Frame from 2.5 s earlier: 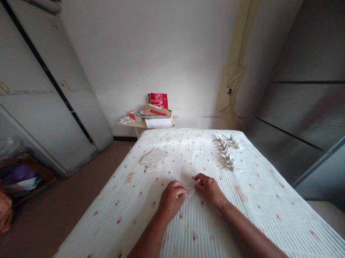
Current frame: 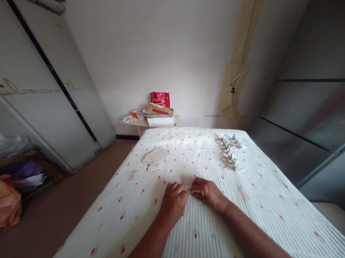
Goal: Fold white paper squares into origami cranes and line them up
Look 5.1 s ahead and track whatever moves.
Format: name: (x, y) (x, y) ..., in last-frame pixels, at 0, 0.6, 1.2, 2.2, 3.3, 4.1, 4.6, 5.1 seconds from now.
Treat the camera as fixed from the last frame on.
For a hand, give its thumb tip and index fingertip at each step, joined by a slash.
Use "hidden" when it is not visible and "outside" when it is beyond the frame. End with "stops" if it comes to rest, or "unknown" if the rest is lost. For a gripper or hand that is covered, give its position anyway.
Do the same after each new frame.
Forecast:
left hand: (186, 194)/(188, 199) (183, 194)/(186, 196) (182, 193)/(184, 194) (181, 195)/(187, 194) (193, 203)/(188, 197) (175, 201)/(187, 193) (179, 199)/(186, 197) (180, 196)/(184, 199)
right hand: (193, 193)/(192, 199) (194, 190)/(192, 196) (194, 190)/(191, 191) (197, 190)/(192, 190) (192, 184)/(185, 185) (190, 192)/(185, 194) (188, 196)/(187, 196) (186, 194)/(188, 198)

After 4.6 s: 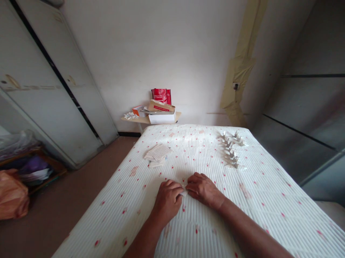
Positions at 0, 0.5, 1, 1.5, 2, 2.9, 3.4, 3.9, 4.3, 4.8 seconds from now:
left hand: (180, 195)/(187, 194) (181, 192)/(185, 195) (181, 192)/(183, 196) (179, 189)/(182, 192) (178, 190)/(182, 192) (176, 191)/(182, 191) (178, 190)/(183, 192) (178, 191)/(182, 187) (178, 191)/(181, 188) (177, 192)/(180, 189)
right hand: (189, 192)/(188, 192) (187, 191)/(189, 194) (188, 189)/(186, 193) (189, 186)/(187, 191) (189, 187)/(187, 188) (191, 185)/(186, 184) (188, 182)/(185, 187) (189, 185)/(186, 185) stops

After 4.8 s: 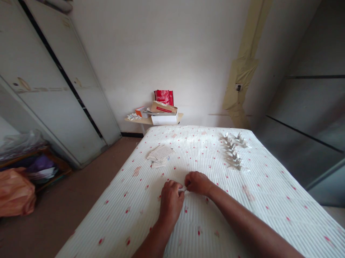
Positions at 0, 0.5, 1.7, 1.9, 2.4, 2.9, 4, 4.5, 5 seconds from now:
left hand: (180, 192)/(182, 190) (180, 193)/(184, 190) (180, 192)/(181, 191) (180, 191)/(182, 191) (178, 192)/(182, 196) (179, 195)/(183, 198) (181, 198)/(184, 199) (180, 198)/(184, 198) (174, 192)/(179, 193)
right hand: (191, 187)/(187, 187) (190, 189)/(187, 188) (189, 189)/(186, 190) (189, 189)/(188, 190) (188, 191)/(191, 195) (189, 196)/(194, 198) (197, 187)/(195, 187) (189, 189)/(186, 192) (189, 191)/(185, 193)

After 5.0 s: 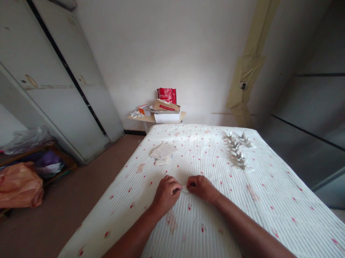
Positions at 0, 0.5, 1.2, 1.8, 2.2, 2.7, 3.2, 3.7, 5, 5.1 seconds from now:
folded white origami paper: (184, 189) (184, 189) (183, 189) (182, 190) (184, 189) (184, 189) (187, 188) (183, 189) (187, 183) (187, 182)
left hand: (178, 190)/(182, 191) (179, 190)/(178, 194) (178, 194)/(182, 194) (177, 196)/(179, 196) (176, 196)/(179, 197) (176, 196)/(179, 196) (176, 196)/(179, 197) (177, 196)/(180, 195) (178, 190)/(183, 185) (178, 189)/(186, 180)
right hand: (192, 189)/(188, 190) (192, 187)/(188, 189) (186, 189)/(188, 186) (187, 191)/(188, 186) (192, 190)/(189, 187) (191, 188)/(190, 186) (204, 185)/(202, 185) (188, 189)/(188, 188) (195, 184)/(190, 183) (195, 183)/(190, 183)

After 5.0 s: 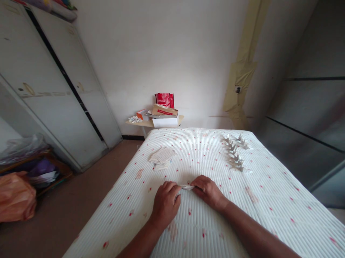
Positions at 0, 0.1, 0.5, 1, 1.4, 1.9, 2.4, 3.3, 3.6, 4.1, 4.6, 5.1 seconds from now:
folded white origami paper: (186, 187) (186, 187) (185, 180) (183, 184) (189, 188) (188, 188) (187, 186) (184, 188) (184, 188) (184, 192) stops
left hand: (177, 195)/(183, 189) (178, 193)/(185, 184) (185, 185)/(181, 171) (185, 186)/(177, 168) (190, 191)/(182, 170) (187, 192)/(186, 184) (185, 192)/(184, 180) (185, 192)/(187, 188) (184, 191)/(186, 186) (178, 195)/(186, 187) (176, 196)/(185, 182) (176, 197)/(186, 184)
right hand: (195, 188)/(189, 187) (194, 187)/(189, 187) (190, 182)/(190, 187) (191, 185)/(192, 187) (191, 186)/(191, 178) (192, 185)/(194, 180) (193, 186)/(194, 184) (193, 187)/(191, 189) (191, 191)/(189, 194) (189, 195)/(189, 198) (194, 190)/(190, 184) (194, 192)/(193, 196)

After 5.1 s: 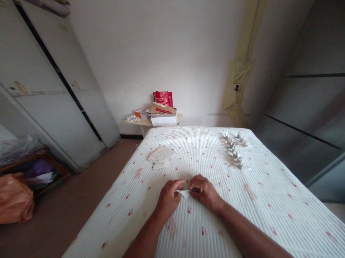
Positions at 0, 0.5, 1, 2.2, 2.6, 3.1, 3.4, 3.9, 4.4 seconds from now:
folded white origami paper: (184, 193) (183, 190) (184, 187) (181, 185) (182, 186) (183, 185) (183, 184) (184, 184) (188, 184)
left hand: (175, 196)/(184, 182) (177, 193)/(182, 177) (181, 189)/(182, 180) (182, 188)/(181, 178) (184, 192)/(184, 182) (184, 190)/(184, 183) (184, 189)/(184, 182) (184, 188)/(184, 182) (188, 190)/(188, 179)
right hand: (193, 191)/(192, 194) (192, 190)/(190, 193) (192, 185)/(189, 181) (191, 187)/(186, 184) (190, 185)/(188, 186) (187, 191)/(188, 189) (188, 186)/(189, 188) (189, 184)/(191, 188) (190, 182)/(191, 187)

